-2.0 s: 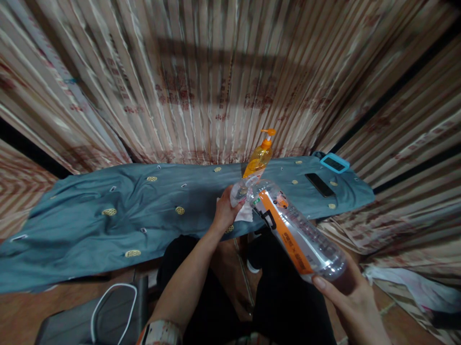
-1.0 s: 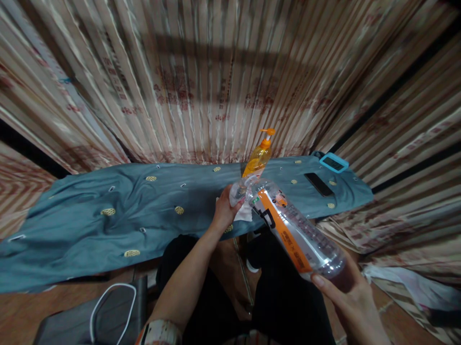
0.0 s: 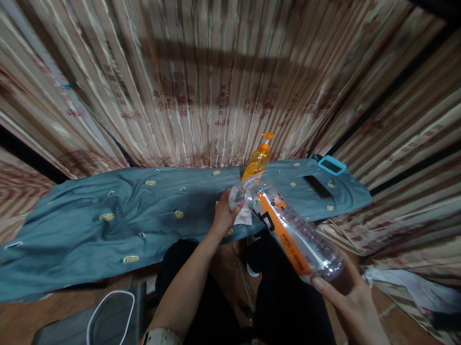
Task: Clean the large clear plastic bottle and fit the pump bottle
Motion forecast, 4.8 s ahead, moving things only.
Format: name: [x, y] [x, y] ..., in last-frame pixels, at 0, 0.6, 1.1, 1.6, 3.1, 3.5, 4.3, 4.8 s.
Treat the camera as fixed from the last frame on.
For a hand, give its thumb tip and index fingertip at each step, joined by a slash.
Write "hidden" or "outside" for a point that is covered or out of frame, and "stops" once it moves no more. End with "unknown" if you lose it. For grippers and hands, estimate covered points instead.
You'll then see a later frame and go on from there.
right hand: [309, 267]/[316, 245] [309, 267]/[317, 244] [307, 266]/[318, 240] [307, 266]/[317, 242] [306, 272]/[316, 245] [304, 275]/[315, 245] stops

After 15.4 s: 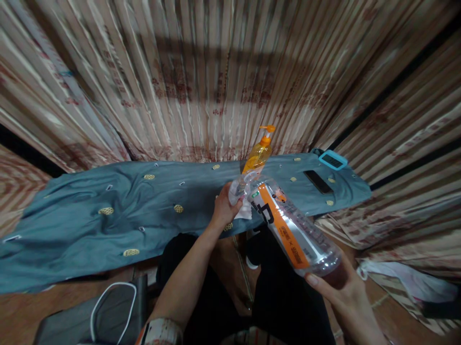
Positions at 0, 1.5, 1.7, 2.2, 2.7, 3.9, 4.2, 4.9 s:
right hand: [301, 266]/[312, 242] [314, 247]/[304, 236] [315, 248]/[307, 234] [316, 249]/[309, 230] [309, 254]/[313, 231] [301, 270]/[314, 242] [303, 269]/[318, 243] [305, 269]/[320, 244]

